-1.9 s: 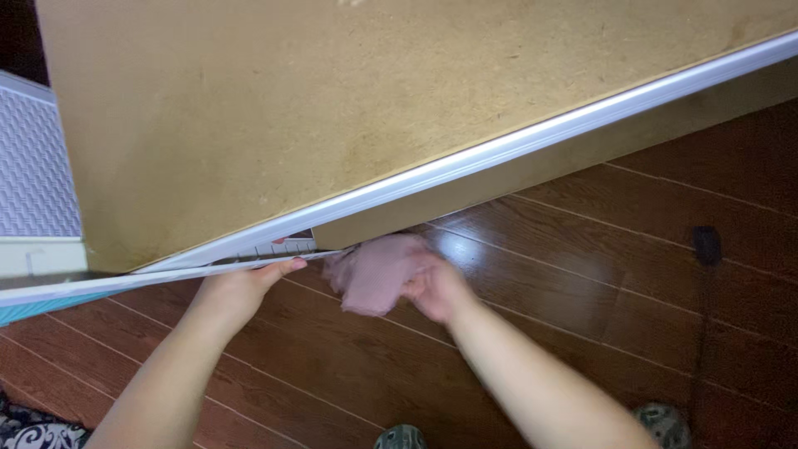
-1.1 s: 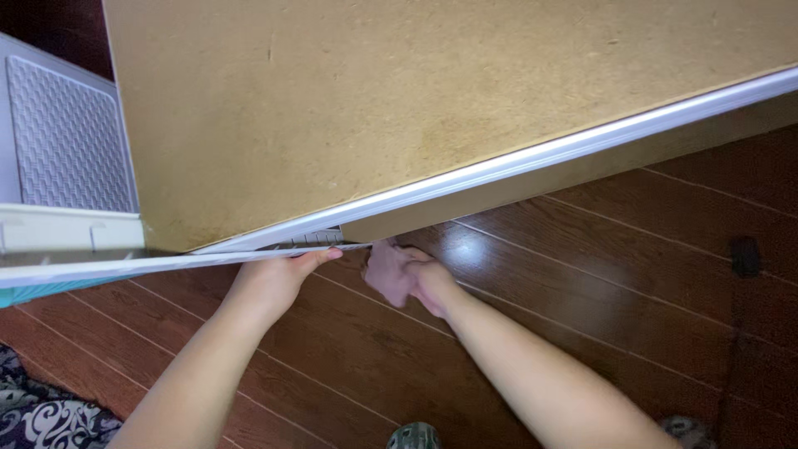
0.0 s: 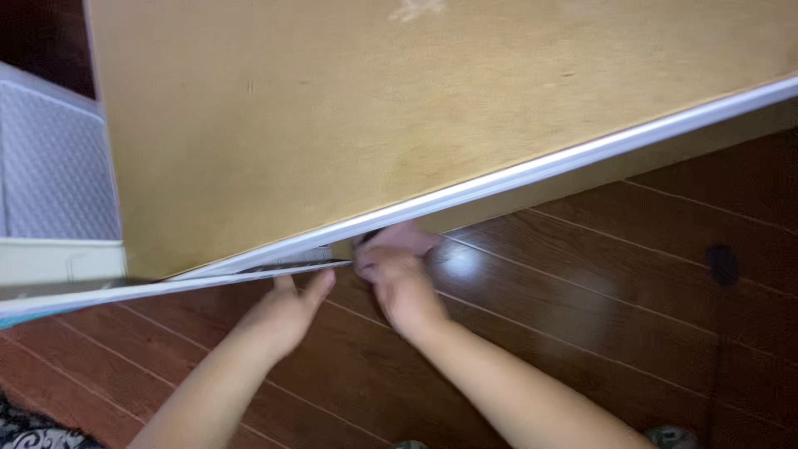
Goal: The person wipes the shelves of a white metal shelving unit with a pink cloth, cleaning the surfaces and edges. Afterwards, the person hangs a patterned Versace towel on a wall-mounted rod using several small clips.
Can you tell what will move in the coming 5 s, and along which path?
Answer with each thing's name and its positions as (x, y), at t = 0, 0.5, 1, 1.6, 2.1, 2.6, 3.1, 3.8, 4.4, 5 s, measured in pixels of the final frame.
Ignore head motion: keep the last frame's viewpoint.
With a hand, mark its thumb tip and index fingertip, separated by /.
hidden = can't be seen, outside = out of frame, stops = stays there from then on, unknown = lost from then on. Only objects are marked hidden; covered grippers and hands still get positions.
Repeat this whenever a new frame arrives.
pink cloth: (397, 242) (682, 148) (521, 169) (743, 114) outside outside outside outside outside outside
left hand: (337, 281)/(297, 265) (427, 264)/(429, 243) (508, 159)/(529, 129) (527, 164)/(545, 140) (549, 183)/(551, 146) (290, 53)/outside outside unknown
right hand: (381, 276)/(372, 268) (673, 182)/(662, 153) (551, 163)/(532, 150) (766, 113)/(776, 98) outside outside outside outside outside outside

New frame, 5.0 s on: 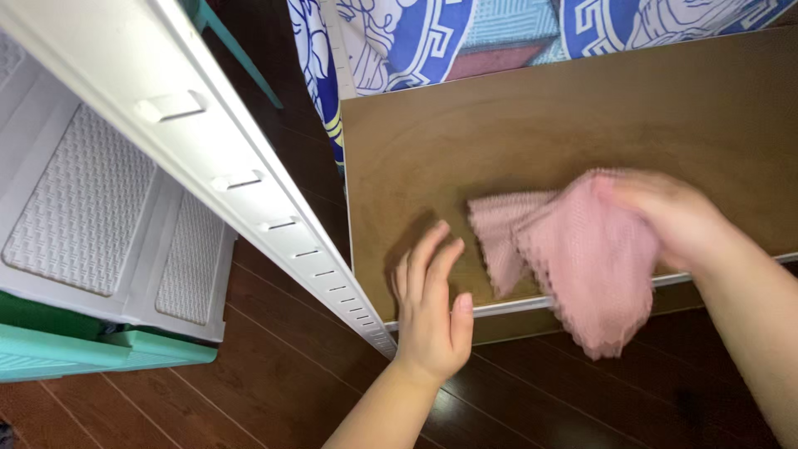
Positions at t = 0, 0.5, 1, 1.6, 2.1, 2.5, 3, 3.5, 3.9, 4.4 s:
pink cloth: (580, 256) (370, 246) outside (486, 235) (444, 128) (790, 164) (681, 227) (705, 184) outside (750, 341)
left hand: (469, 292)/(455, 243) (419, 307)/(426, 261) (449, 272)/(442, 239) (450, 264)/(423, 230) (444, 261)/(415, 228) (450, 260)/(425, 230) (630, 260)/(634, 229) (650, 263)/(649, 227) (619, 263)/(624, 228) (685, 254)/(681, 225)
right hand: (612, 187)/(592, 186) (410, 315)/(401, 306) outside (481, 268)/(480, 245) (456, 117)/(445, 110) (746, 179)/(762, 156) (714, 244)/(708, 235) (710, 222)/(704, 224) outside outside/(793, 324)

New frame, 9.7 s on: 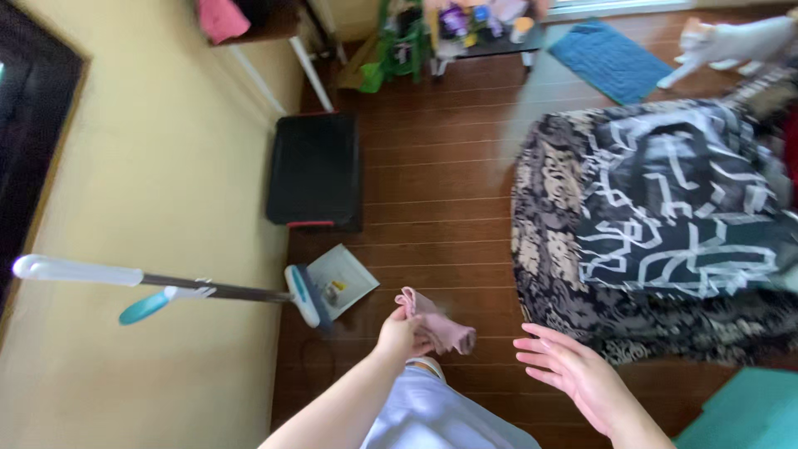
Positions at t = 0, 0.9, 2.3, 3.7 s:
pink cloth: (436, 324) (317, 180) hidden hidden
left hand: (419, 318)/(420, 306) (316, 217)/(313, 223) outside unknown
right hand: (550, 342)/(526, 329) (405, 167)/(400, 173) unknown

